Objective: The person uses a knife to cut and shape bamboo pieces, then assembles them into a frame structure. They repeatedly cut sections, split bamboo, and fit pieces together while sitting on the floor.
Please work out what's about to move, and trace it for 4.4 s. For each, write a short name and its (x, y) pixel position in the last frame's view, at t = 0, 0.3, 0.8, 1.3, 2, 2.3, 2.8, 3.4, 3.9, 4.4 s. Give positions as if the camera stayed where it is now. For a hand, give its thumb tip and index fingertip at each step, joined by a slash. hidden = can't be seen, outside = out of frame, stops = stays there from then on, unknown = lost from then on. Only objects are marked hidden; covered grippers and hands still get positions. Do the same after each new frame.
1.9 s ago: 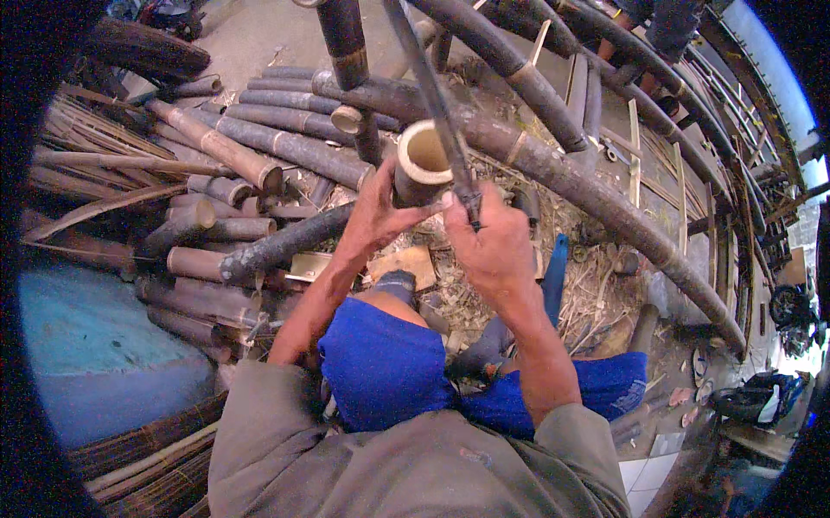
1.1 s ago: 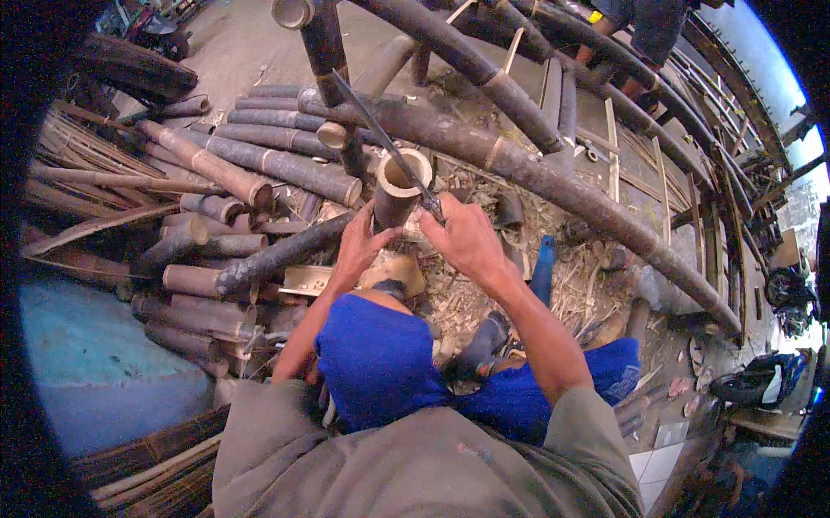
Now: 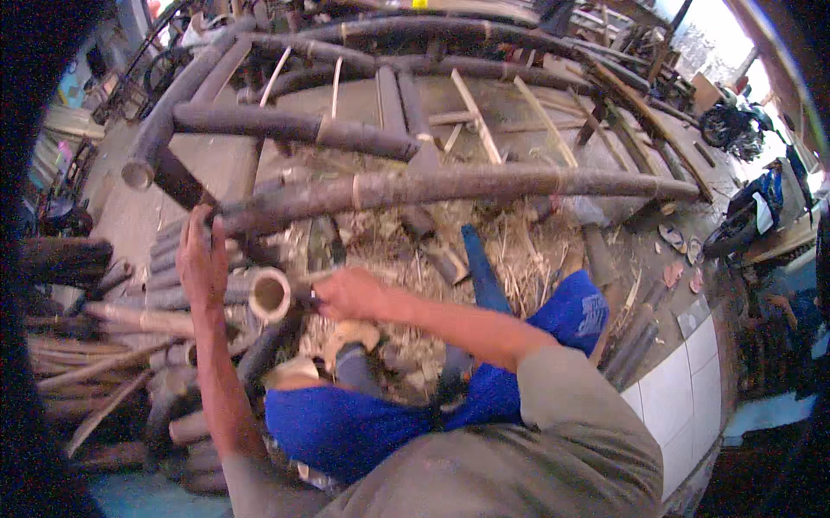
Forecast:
long machete knife: (275, 295) (259, 308) (322, 272) (302, 284) (349, 310) (365, 298) (256, 262) (238, 275) (284, 283) (269, 254)
dark bamboo workpiece: (279, 299) (263, 307) (297, 278) (279, 293) (234, 342) (240, 317) (264, 299) (273, 301) (288, 306) (287, 293)
split bamboo half, pale inside: hidden hidden hidden hidden (228, 290) (263, 306) stops
left hand: (224, 231)/(213, 215) (196, 226)/(181, 210) (313, 277)/(300, 237) (271, 266)/(263, 226) (168, 337)/(159, 337) (197, 322)/(174, 326) (251, 289)/(245, 284) (264, 297)/(261, 291) (258, 219)/(247, 209) (277, 278)/(260, 264)
right hand: (322, 307)/(327, 290) (317, 312)/(318, 294) (336, 292)/(338, 282) (332, 297)/(334, 285) (376, 334)/(387, 333) (388, 331)/(400, 335) (304, 315)/(318, 306) (292, 319)/(303, 305) (310, 315)/(326, 303) (326, 296)/(334, 282)

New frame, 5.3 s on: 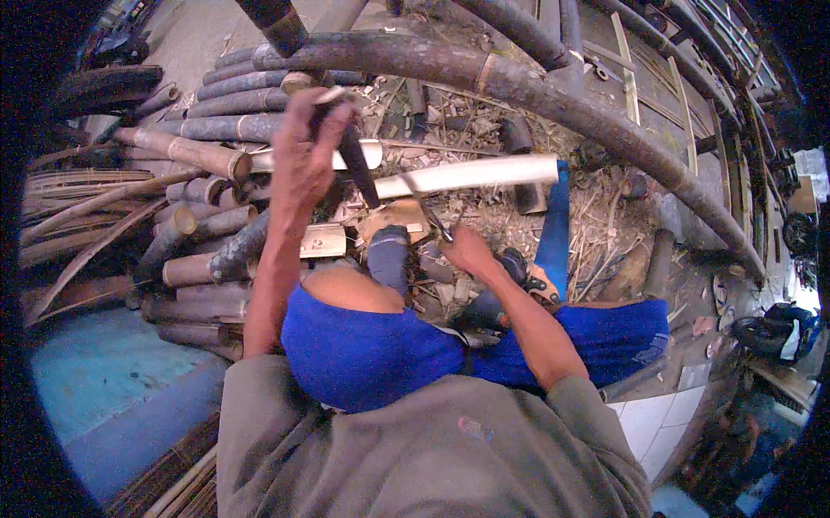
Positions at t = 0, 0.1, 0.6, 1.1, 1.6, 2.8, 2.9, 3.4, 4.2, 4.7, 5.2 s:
long machete knife: (425, 207) (451, 209) (390, 137) (317, 121) (323, 108) (360, 166) (366, 181) (466, 201) (424, 234) (335, 211) (358, 220)
dark bamboo workpiece: (350, 149) (316, 147) (346, 152) (350, 166) (352, 165) (346, 173) (325, 175) (259, 197) (323, 197) (345, 201) (337, 205)
split bamboo quarter, pale inside: (460, 175) (481, 184) stops
narrow dark-skinned bamboo strip: hidden hidden hidden hidden hidden (394, 127) (427, 125) (482, 179) stops
left hand: (344, 108)/(338, 95) (290, 100)/(287, 87) (329, 126)/(325, 111) (332, 145)/(338, 134) (294, 122)/(287, 102) (332, 139)/(324, 132) (293, 140)/(293, 138) (169, 188)/(193, 174) (225, 184)/(258, 194) (250, 196)/(279, 209) (227, 194)/(258, 212)
right hand: (439, 243)/(453, 238) (452, 239)/(465, 239) (417, 214)/(432, 219) (368, 194)/(387, 187) (371, 194)/(389, 184) (405, 202)/(416, 190) (404, 204)/(417, 190) (467, 237)/(473, 245) (430, 264)/(441, 258) (387, 262)/(399, 252) (406, 270)/(419, 259)

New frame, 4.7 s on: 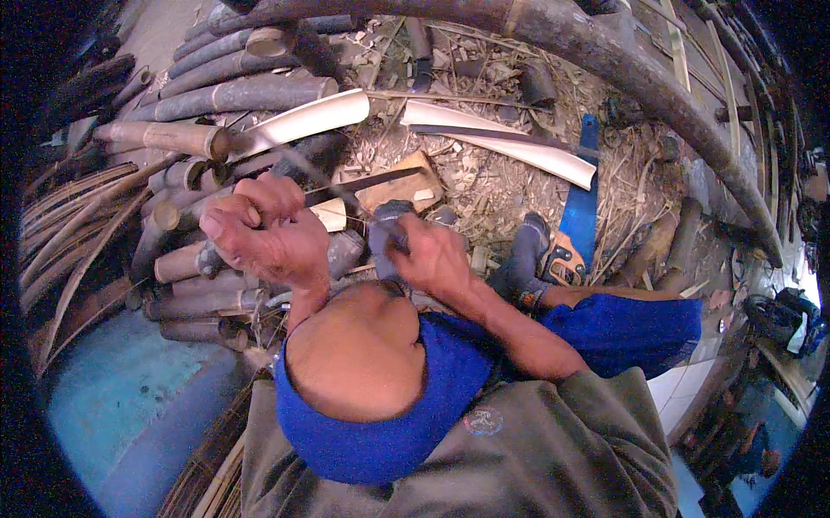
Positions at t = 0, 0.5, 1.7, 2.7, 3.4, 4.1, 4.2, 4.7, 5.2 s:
long machete knife: (327, 185) (356, 189) (359, 180) (419, 137) (499, 115) (488, 152) (535, 138) (534, 137) (432, 186)
dark bamboo workpiece: (331, 192) (323, 192) (330, 182) (339, 156) (346, 203) (383, 198) (377, 194) (365, 213) (309, 140)
left hand: (202, 213)/(246, 214) (180, 208)/(224, 216) (204, 191)/(250, 202) (342, 153)/(343, 151) (339, 249)/(350, 252) (363, 232)/(379, 223) (356, 238)/(366, 216) (344, 254)/(349, 228) (342, 140)/(347, 137)
right hand: (393, 241)/(407, 228) (416, 244)/(430, 230) (414, 242)/(424, 221) (459, 185)/(477, 177) (511, 151)/(523, 142) (500, 181)/(511, 173) (532, 174)/(542, 178) (537, 170)/(548, 169) (448, 233)/(458, 232)

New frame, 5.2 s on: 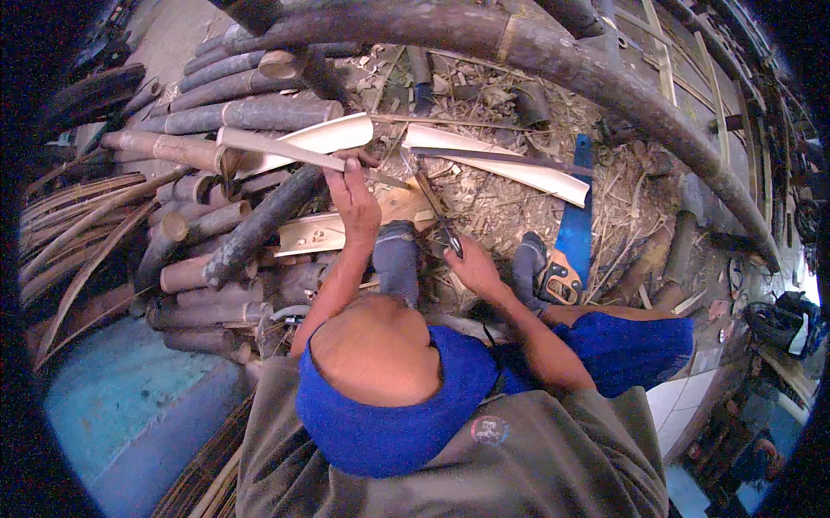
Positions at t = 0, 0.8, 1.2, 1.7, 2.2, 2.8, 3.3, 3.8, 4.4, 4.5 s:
long machete knife: (433, 205) (335, 180) (337, 195) (322, 205) (351, 219) (402, 196) (343, 201) (406, 215) (420, 209) (434, 199)
dark bamboo workpiece: (318, 158) (327, 191) (331, 202) (336, 200) (333, 201) (326, 203) (328, 199) (339, 199) (330, 191) (332, 190)
left hand: (349, 159)/(354, 156) (233, 182)/(273, 165) (241, 199)/(264, 183) (250, 193)/(273, 197) (226, 203)/(237, 182) (214, 214)/(237, 192) (222, 202)/(242, 184) (228, 202)/(245, 180) (229, 174)/(241, 164) (222, 179)/(239, 169)
right hand: (448, 250)/(458, 249) (399, 269)/(409, 240) (386, 268)/(400, 250) (391, 272)/(400, 250) (401, 262)/(410, 245) (424, 244)/(434, 230) (402, 254)/(411, 238) (431, 248)/(440, 239) (440, 245)/(450, 233) (447, 238)/(456, 228)

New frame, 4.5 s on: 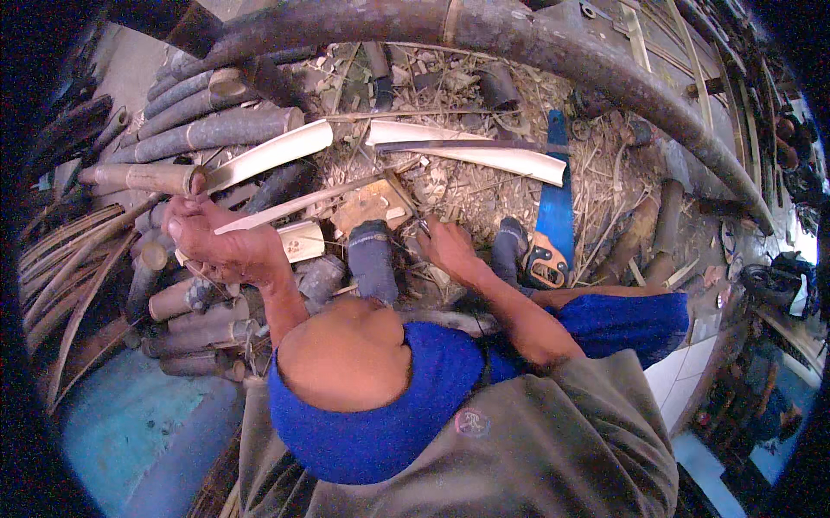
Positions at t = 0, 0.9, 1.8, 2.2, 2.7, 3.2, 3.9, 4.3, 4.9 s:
long machete knife: (403, 196) (355, 194) (309, 220) (399, 201) (403, 199) (403, 201) (355, 202) (329, 223) (346, 221)
dark bamboo workpiece: (285, 207) (278, 205) (291, 207) (279, 211) (310, 267) (247, 164) (293, 208) (282, 225) (284, 227)
left hand: (175, 216)/(192, 201) (160, 246)/(201, 225) (196, 225)/(215, 224) (163, 242)/(201, 231) (340, 230)/(346, 221) (264, 153)/(267, 152) (234, 195)/(277, 190) (225, 223)/(242, 201) (213, 226)/(232, 204)
right hand: (421, 234)/(430, 222) (398, 240)/(407, 223) (374, 278)/(383, 255) (416, 241)/(422, 224) (427, 243)/(438, 245) (426, 247)/(436, 243) (396, 255)/(406, 239) (383, 271)/(392, 248) (389, 263)/(402, 248)

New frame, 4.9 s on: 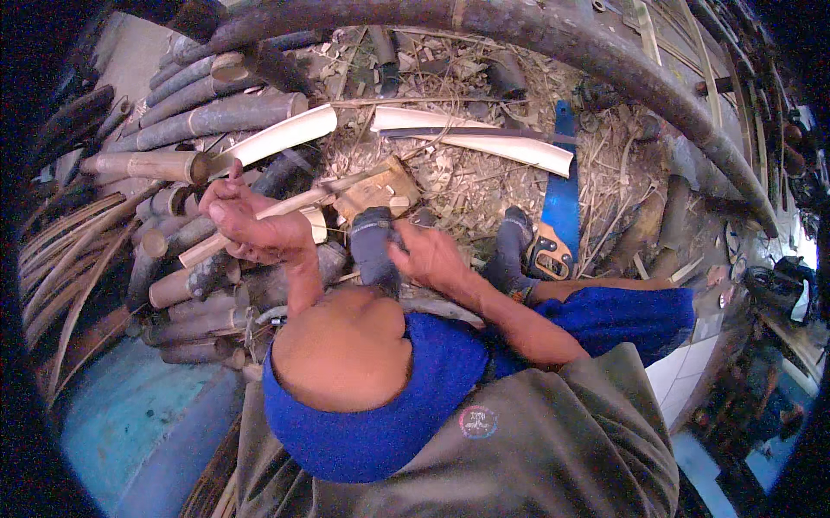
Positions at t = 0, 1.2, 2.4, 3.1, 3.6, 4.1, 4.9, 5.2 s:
long machete knife: (350, 205) (382, 152) (372, 178) (349, 187) (399, 182) (415, 176) (415, 181) (412, 173)
dark bamboo workpiece: (285, 207) (274, 205) (274, 199) (279, 190) (283, 183) outside outside outside
left hand: (213, 206)/(232, 184) (192, 207)/(244, 212) (195, 196)/(240, 210) (214, 204)/(257, 197) (209, 198)/(245, 192) (253, 31)/(244, 6) outside outside
right hand: (393, 248)/(406, 233) (412, 208)/(425, 199) (413, 224)/(424, 210) (397, 242)/(411, 226) (431, 229)/(442, 223) (436, 213)/(449, 200) (434, 218)/(449, 207) (428, 211)/(443, 204)

